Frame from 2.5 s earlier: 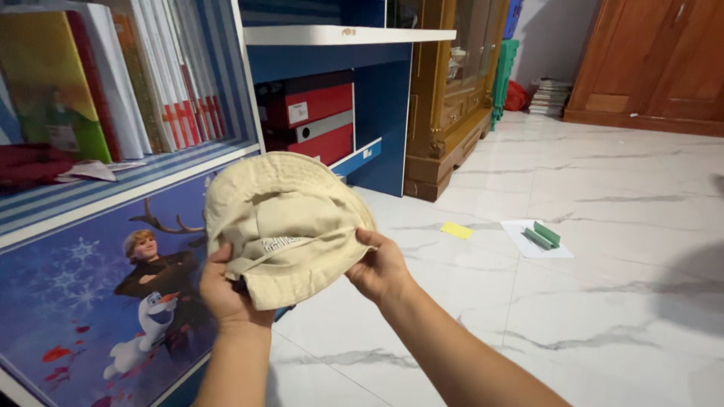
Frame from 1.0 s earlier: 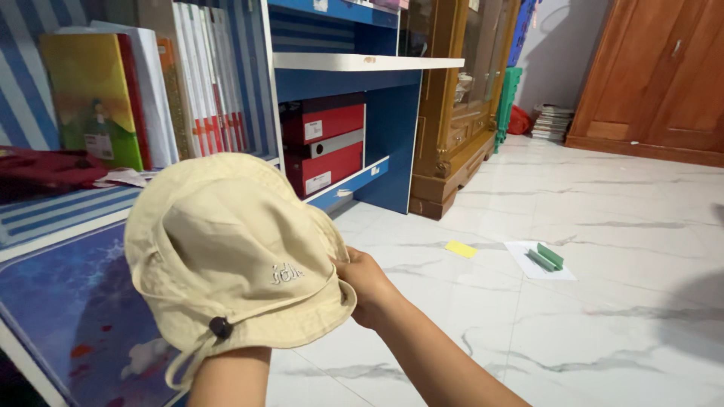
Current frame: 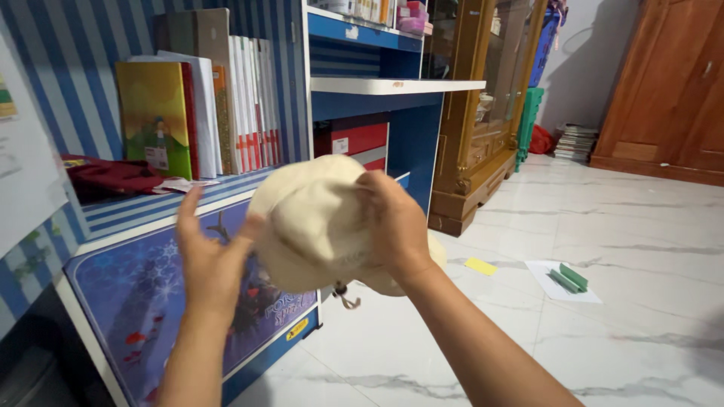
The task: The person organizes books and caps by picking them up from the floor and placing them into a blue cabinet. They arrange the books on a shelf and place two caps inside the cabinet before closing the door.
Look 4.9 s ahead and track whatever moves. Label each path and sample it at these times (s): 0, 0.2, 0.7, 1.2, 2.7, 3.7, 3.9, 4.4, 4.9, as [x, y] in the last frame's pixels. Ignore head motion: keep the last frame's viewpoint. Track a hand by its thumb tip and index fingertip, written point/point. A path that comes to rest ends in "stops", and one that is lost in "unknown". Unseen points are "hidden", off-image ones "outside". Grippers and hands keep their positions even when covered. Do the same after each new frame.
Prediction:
beige bucket hat: [328, 226] [313, 284] [271, 213] [244, 205] [313, 275] [295, 241] [288, 224] [273, 226] [244, 194]
left hand: [257, 221]/[208, 189] [300, 254]/[280, 214] [221, 207]/[227, 195] [199, 220]/[202, 217] [282, 196]/[301, 205] [217, 200]/[211, 176] [240, 210]/[233, 169] [208, 185]/[201, 174] [174, 146]/[161, 147]
right hand: [368, 199]/[360, 185] [329, 213]/[322, 202] [346, 191]/[374, 192] [306, 249]/[305, 239] [356, 196]/[344, 196] [366, 189]/[369, 160] [347, 193]/[357, 142] [322, 202]/[331, 189] [276, 176]/[265, 178]

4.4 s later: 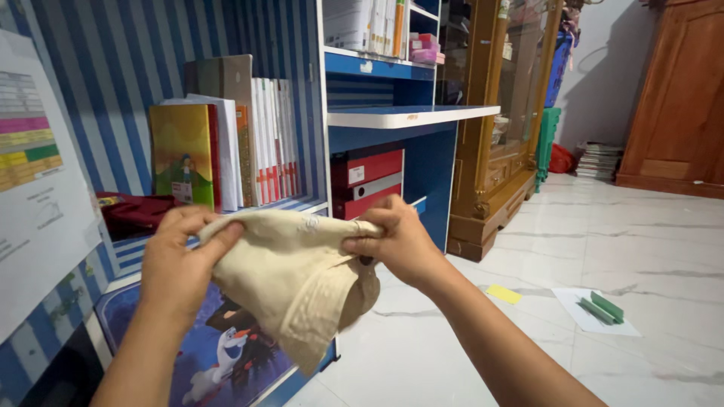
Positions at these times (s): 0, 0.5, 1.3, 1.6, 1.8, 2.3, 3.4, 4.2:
beige bucket hat: [296, 271] [259, 236] [125, 120] [121, 164] [115, 166] [116, 164] [121, 170] [121, 170]
left hand: [235, 230]/[228, 220] [204, 191]/[192, 192] [181, 223]/[148, 203] [166, 221]/[121, 193] [150, 205]/[117, 185] [140, 204]/[91, 182] [168, 228]/[122, 187] [181, 224]/[160, 194]
right hand: [344, 244]/[352, 231] [300, 221]/[288, 221] [164, 167]/[126, 133] [143, 196]/[123, 178] [134, 197]/[134, 171] [132, 213]/[122, 190] [187, 241]/[189, 232] [235, 233]/[240, 218]

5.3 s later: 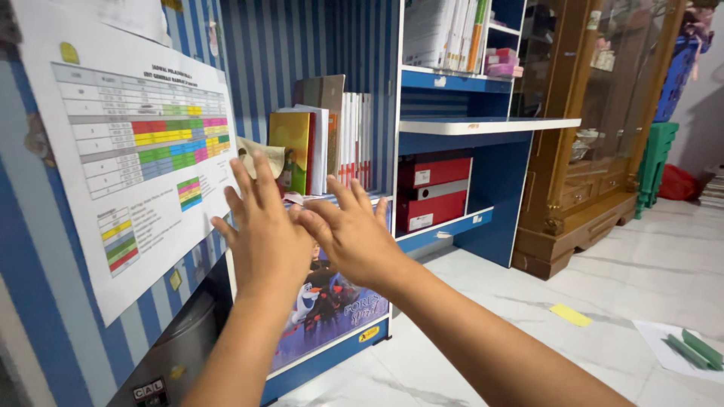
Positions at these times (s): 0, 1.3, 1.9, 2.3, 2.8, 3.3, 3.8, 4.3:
large cabinet door with Elsa picture: [130, 147] [130, 147] [163, 11] [276, 97] [342, 133] [358, 128] [319, 117] [312, 129]
left hand: [294, 209]/[255, 152] [116, 173]/[17, 80] [241, 164]/[210, 87] [385, 159]/[383, 102] [457, 172]/[462, 125] [422, 190]/[426, 157] [360, 190]/[361, 163] [343, 194]/[346, 169]
right hand: [304, 219]/[300, 206] [124, 206]/[109, 131] [235, 195]/[223, 99] [347, 198]/[349, 134] [435, 181]/[436, 146] [445, 164]/[443, 149] [390, 174]/[415, 149] [356, 192]/[385, 168]

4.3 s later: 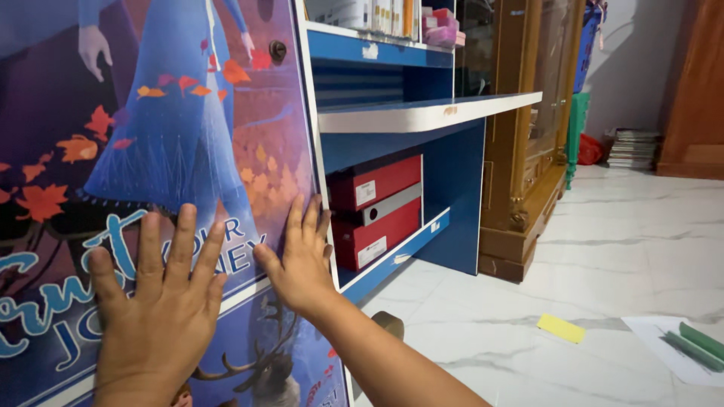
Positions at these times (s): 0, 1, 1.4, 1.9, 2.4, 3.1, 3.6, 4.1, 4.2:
large cabinet door with Elsa picture: [153, 141] [115, 109] stops
left hand: [219, 273]/[216, 223] [68, 367]/[79, 287] [94, 361]/[105, 285] [228, 247]/[223, 187] [319, 99]/[303, 40] [370, 132]/[378, 101] [369, 139]/[377, 109] [292, 100]/[302, 55] [286, 69]/[287, 31]
right hand: [255, 251]/[303, 198] [220, 349]/[252, 265] [315, 357]/[337, 275] [415, 252]/[415, 182] [429, 132]/[443, 74] [427, 130]/[431, 109] [433, 135]/[433, 113] [443, 123]/[444, 109] [447, 126]/[443, 109]

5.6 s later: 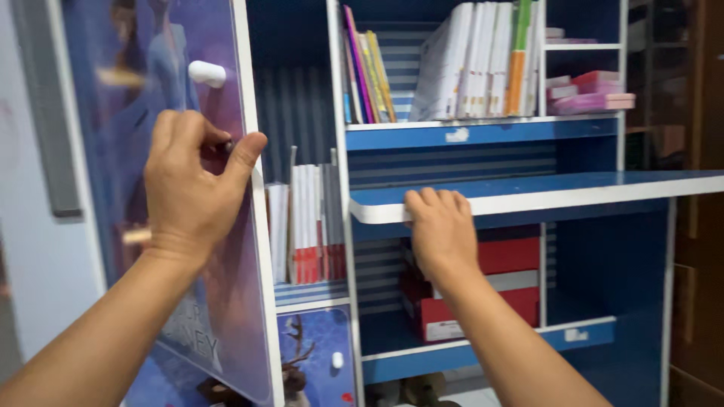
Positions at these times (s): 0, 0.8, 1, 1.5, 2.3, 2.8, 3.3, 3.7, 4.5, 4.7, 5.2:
large cabinet door with Elsa picture: [175, 158] outside outside outside outside outside outside outside outside outside outside
left hand: [261, 140]/[219, 147] outside [161, 234]/[103, 162] [182, 246]/[159, 204] [148, 257]/[135, 216] [223, 317]/[209, 286] [218, 323]/[198, 292] [180, 309]/[152, 280] outside outside outside
right hand: [415, 215]/[411, 208] [340, 243]/[343, 198] [262, 267]/[269, 219] [197, 284]/[195, 235] [254, 259]/[260, 218] [234, 314]/[257, 283] [219, 324]/[247, 293] [159, 317]/[196, 277] outside outside outside

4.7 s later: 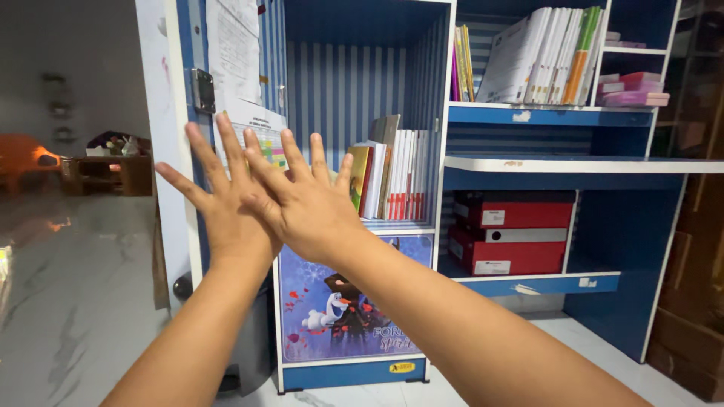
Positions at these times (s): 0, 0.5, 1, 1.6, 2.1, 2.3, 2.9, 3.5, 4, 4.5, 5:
large cabinet door with Elsa picture: [235, 96] [248, 106] [367, 141] [379, 150] [396, 157] stops
small cabinet door with reindeer picture: [345, 305] [345, 305] [345, 305] [345, 305] [345, 305] [345, 305] [345, 305] [345, 305] [351, 300] [347, 316] [333, 333]
left hand: [281, 182]/[247, 132] [319, 182]/[285, 133] [445, 229]/[428, 181] [436, 239]/[429, 207] [418, 242]/[414, 214] [416, 246]/[412, 219] [422, 300]/[422, 274] [448, 293]/[431, 268] [443, 309]/[435, 282] [475, 334]/[476, 301] [451, 321]/[424, 301]
right hand: [243, 200]/[250, 147] [297, 185]/[307, 141] [424, 203]/[437, 160] [448, 227]/[469, 202] [422, 242]/[436, 217] [417, 247]/[433, 222] [425, 288]/[428, 262] [442, 277]/[436, 273] [447, 289]/[440, 286] [448, 312]/[442, 303] [426, 362]/[413, 348]

